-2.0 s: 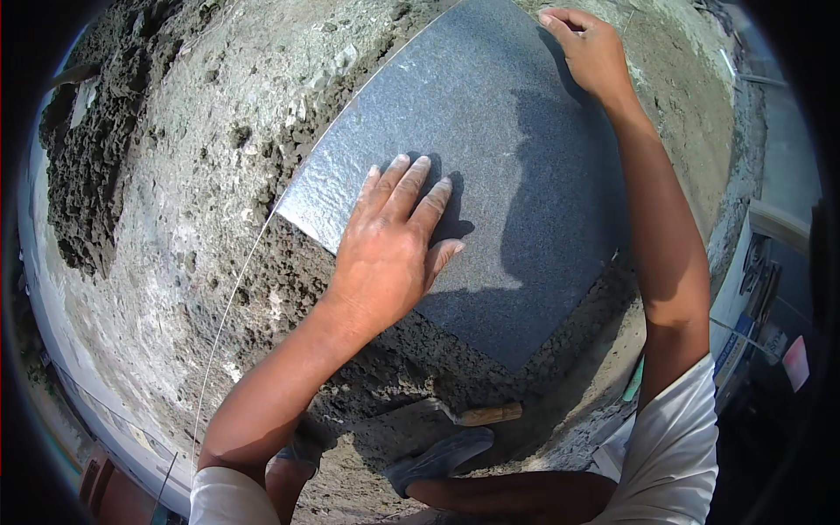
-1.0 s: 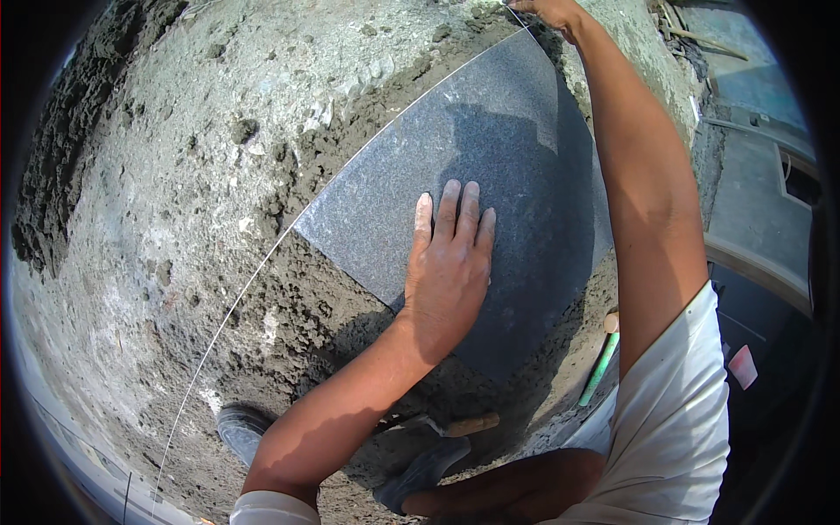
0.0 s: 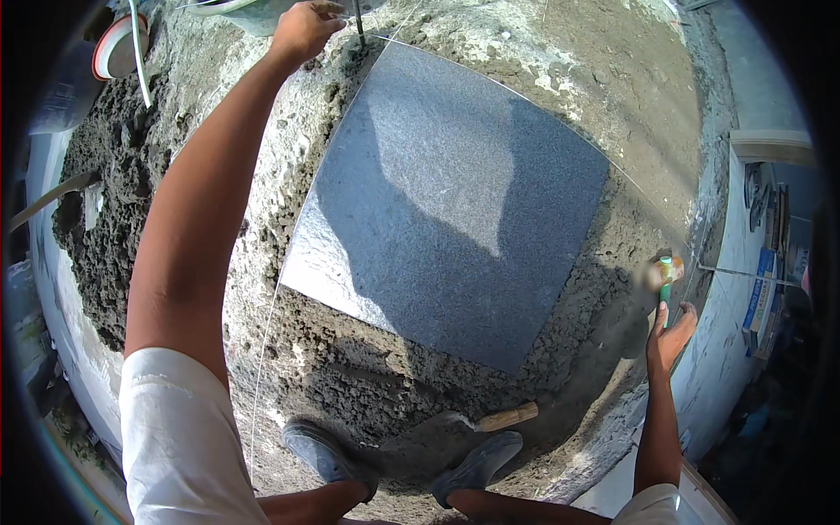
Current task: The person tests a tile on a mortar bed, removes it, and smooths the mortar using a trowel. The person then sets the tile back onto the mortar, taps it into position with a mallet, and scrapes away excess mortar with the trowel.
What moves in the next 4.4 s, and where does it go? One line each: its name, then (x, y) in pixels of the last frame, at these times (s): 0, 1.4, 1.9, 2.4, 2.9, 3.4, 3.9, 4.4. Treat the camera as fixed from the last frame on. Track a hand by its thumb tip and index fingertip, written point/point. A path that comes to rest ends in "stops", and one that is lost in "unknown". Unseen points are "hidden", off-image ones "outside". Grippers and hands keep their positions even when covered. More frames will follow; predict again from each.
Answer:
dark gray square tile: (440, 203) (440, 203) (440, 203) (440, 203) (448, 201) (430, 204) (445, 199) (465, 195)
left hand: (331, 17)/(328, 5) (340, 30)/(340, 34) (336, 24)/(339, 27) (332, 25)/(332, 29) (405, 240)/(386, 174) (398, 234)/(373, 166) (441, 229)/(397, 177) (455, 227)/(412, 172)
right hand: (660, 301)/(679, 298) (596, 341)/(615, 334) unknown

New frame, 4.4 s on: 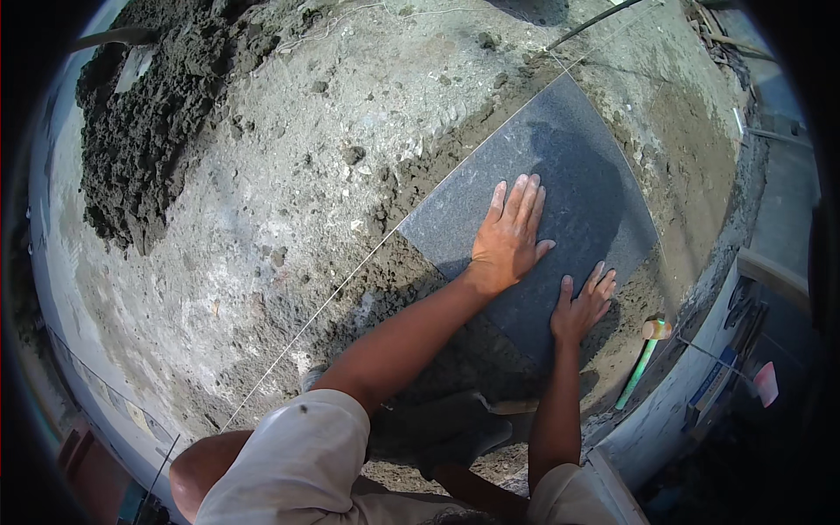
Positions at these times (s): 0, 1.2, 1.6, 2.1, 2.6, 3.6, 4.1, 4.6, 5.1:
dark gray square tile: (545, 217) (521, 216) (529, 217) (530, 210) (542, 217) stops
steel trowel with wooden handle: (482, 402) (482, 402) (482, 402) (482, 402) (482, 402) (469, 394) (556, 390) (550, 388) (580, 336)
left hand: (549, 243)/(540, 189) (525, 219)/(517, 169) (523, 223)/(516, 171) (531, 221)/(522, 170) (505, 251)/(497, 207) (457, 266)/(488, 205) (451, 271)/(501, 206) stops
right hand: (563, 277)/(600, 266) (547, 239)/(579, 202) (545, 238)/(574, 204) (546, 235)/(577, 201) (557, 246)/(594, 223) (488, 402)/(491, 395) (553, 403)/(543, 394) (549, 398)/(551, 387) (579, 348)/(575, 338)

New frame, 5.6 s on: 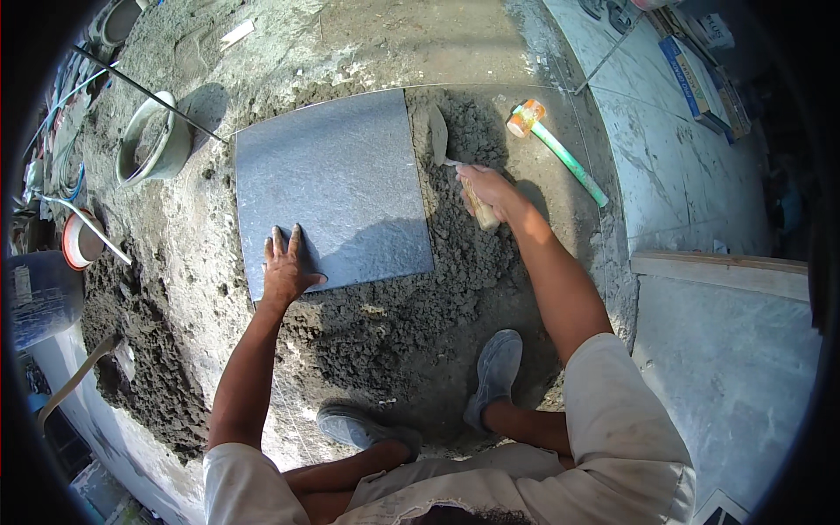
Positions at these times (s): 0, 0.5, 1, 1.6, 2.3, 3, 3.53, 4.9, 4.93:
steel trowel with wooden handle: (448, 163) (435, 244) (348, 401) (480, 345) (404, 299) (424, 305) (437, 315) stops
left hand: (321, 283)/(295, 223) (316, 277)/(295, 225) (257, 294)/(250, 276) (291, 335)/(287, 314) (294, 357)/(295, 335) (308, 355)/(302, 336) (280, 385)/(275, 367) (271, 388)/(267, 370) (272, 382)/(268, 363)
right hand: (457, 167)/(456, 180) (451, 258)/(452, 258) (360, 407)/(365, 392) (491, 353)/(496, 341) (445, 325)/(438, 309) (453, 322)/(445, 310) (589, 170)/(595, 160) (599, 135)/(606, 127) (601, 128)/(608, 120)

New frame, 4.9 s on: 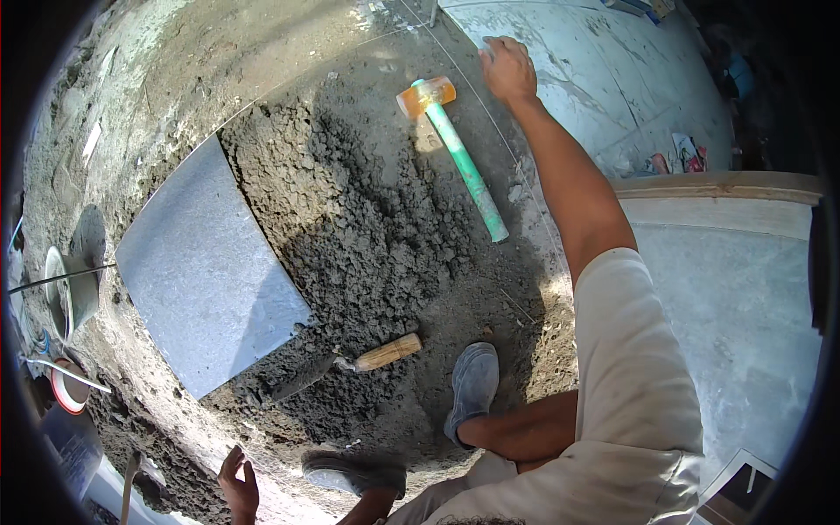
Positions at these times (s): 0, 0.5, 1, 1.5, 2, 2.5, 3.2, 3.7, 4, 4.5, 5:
left hand: (245, 464)/(235, 449) (363, 148)/(371, 118) (404, 71)/(399, 47) (405, 66)/(399, 45) (402, 64)/(405, 45) (395, 62)/(397, 45) (422, 65)/(427, 51) (422, 64)/(426, 53) (424, 61)/(433, 48) (443, 58)/(443, 47) (415, 200)/(410, 198)
right hand: (479, 55)/(486, 40) (465, 41)/(481, 26) (464, 41)/(481, 22) (463, 38)/(481, 20) (467, 32)/(488, 18) (467, 24)/(485, 11) (457, 36)/(477, 17) (462, 33)/(481, 17) (464, 32)/(484, 16) (460, 36)/(477, 19) (451, 39)/(468, 26)

